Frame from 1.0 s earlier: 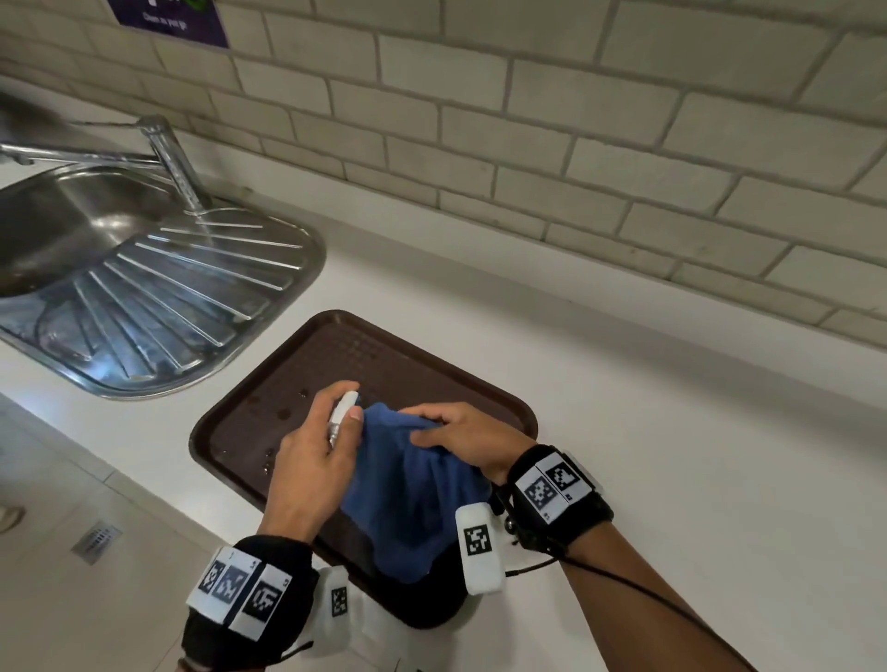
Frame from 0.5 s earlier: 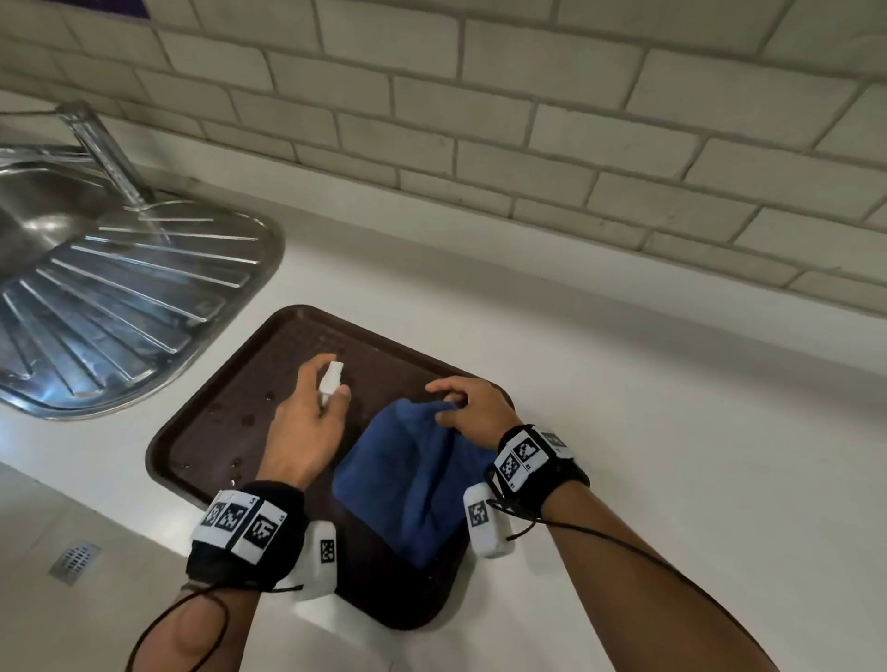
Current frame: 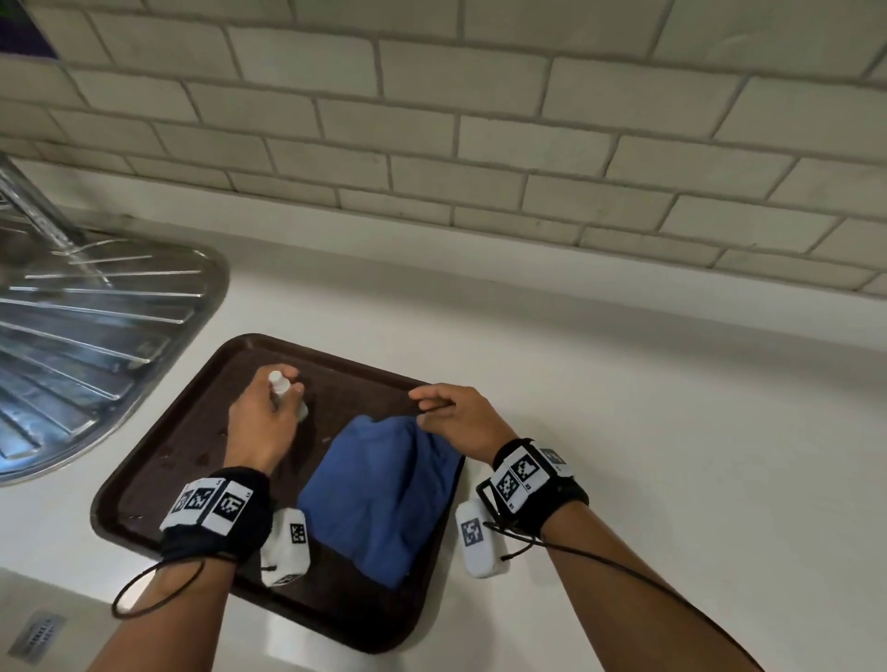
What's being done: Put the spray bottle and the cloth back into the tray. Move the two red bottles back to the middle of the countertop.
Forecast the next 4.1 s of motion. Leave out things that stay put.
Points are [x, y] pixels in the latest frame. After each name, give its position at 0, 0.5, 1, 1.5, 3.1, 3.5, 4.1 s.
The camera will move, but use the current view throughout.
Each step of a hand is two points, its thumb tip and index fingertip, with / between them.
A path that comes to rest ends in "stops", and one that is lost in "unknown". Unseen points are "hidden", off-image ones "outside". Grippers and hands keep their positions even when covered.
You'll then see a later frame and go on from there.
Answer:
small white spray bottle: [287, 395] [297, 398] [321, 407] stops
left hand: [297, 389]/[295, 378] [324, 416]/[275, 373] [547, 553]/[577, 528] unknown
right hand: [419, 422]/[409, 397] [538, 448]/[525, 436] outside/[844, 657] unknown

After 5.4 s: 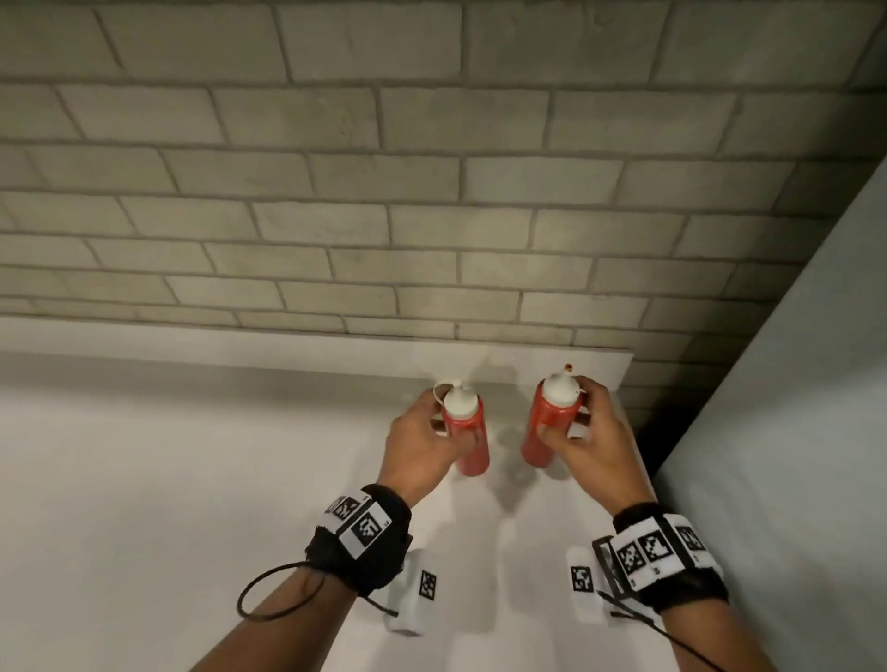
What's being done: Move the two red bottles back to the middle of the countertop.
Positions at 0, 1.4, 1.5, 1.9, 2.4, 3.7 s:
red squeeze bottle with cap loop: [467, 432] [112, 518] [129, 491] [166, 402] [218, 345] [262, 355]
red squeeze bottle with red tip: [550, 421] [241, 507] [248, 486] [253, 408] [263, 359] [284, 356]
left hand: [479, 440]/[465, 392] [71, 533]/[69, 473] [90, 502]/[87, 446] [139, 403]/[130, 360] [196, 333]/[199, 312] [244, 346]/[245, 333]
right hand: [542, 433]/[564, 384] [189, 537]/[192, 466] [201, 508]/[203, 444] [201, 408]/[219, 364] [222, 353]/[244, 322] [243, 342]/[273, 332]

